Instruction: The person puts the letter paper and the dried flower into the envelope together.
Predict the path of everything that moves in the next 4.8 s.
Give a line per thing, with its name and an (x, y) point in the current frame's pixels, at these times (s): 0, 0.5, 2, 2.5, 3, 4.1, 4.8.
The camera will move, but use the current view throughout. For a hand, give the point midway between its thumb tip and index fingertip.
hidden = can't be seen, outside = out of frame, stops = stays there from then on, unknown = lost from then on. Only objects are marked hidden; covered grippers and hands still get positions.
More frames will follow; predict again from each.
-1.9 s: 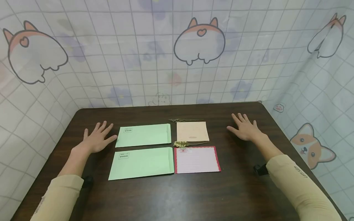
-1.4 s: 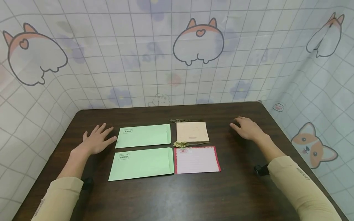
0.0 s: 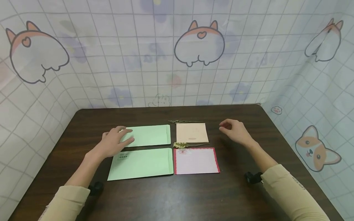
left hand: (134, 134) (144, 138) (160, 151) (158, 159) (158, 160) (155, 160) (154, 160)
right hand: (218, 126) (208, 130) (177, 146) (171, 151) (169, 154) (167, 155) (172, 154)

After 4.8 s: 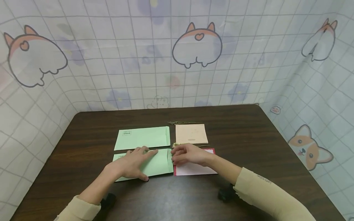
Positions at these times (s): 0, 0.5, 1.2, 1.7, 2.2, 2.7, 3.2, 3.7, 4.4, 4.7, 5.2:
red-bordered pink letter paper: (195, 165) (195, 165) (195, 165) (195, 165) (196, 162) (195, 162) (195, 161) (195, 157) (190, 160) (188, 161) (181, 161)
right hand: (172, 155) (187, 153) (204, 148) (209, 146) (208, 148) (209, 150) (209, 147) (210, 145) (205, 147) (202, 147) (195, 147)

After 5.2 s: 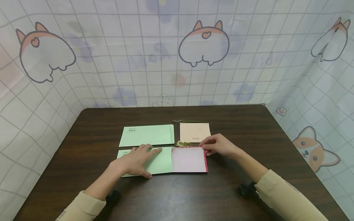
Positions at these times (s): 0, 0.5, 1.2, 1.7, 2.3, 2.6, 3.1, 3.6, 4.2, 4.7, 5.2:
red-bordered pink letter paper: (185, 160) (181, 159) (179, 160) (179, 159) (178, 161) (177, 160) (176, 161) (175, 159) (173, 160) hidden hidden
right hand: (199, 146) (197, 147) (191, 147) (188, 148) (184, 149) (182, 150) (180, 149) (178, 149) (176, 148) (175, 148) (179, 149)

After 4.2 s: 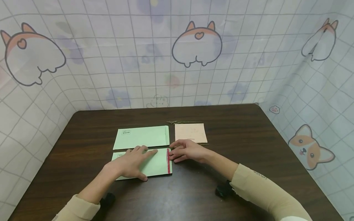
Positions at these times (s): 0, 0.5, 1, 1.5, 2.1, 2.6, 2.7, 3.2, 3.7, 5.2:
dried flower with pale yellow head: (175, 147) (175, 147) (175, 147) (175, 147) (175, 147) (175, 147) (175, 147) (179, 146) (181, 146) (185, 148)
right hand: (171, 149) (170, 149) (174, 150) (182, 149) (194, 146) (202, 142) (203, 141) (204, 141) (204, 141) (202, 145)

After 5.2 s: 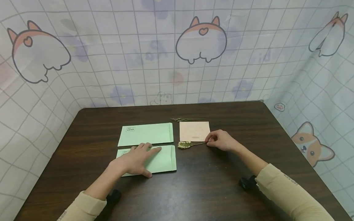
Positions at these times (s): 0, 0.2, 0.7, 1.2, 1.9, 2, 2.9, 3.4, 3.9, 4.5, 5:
dried flower with pale yellow head: (191, 145) (192, 146) (192, 146) (193, 145) (194, 144) (194, 144) (186, 150) (182, 151) (179, 152) stops
right hand: (205, 143) (206, 143) (210, 142) (212, 142) (212, 142) (212, 141) (205, 147) (201, 149) (194, 149) (192, 149) (188, 149)

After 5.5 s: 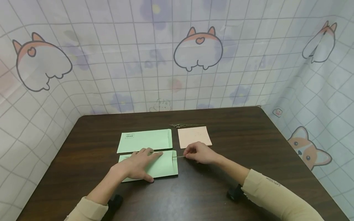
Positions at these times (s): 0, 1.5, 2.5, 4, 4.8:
left hand: (159, 164) (160, 164) (160, 164) (158, 139) (156, 138)
right hand: (185, 155) (174, 156) (174, 157) (174, 135) (170, 134)

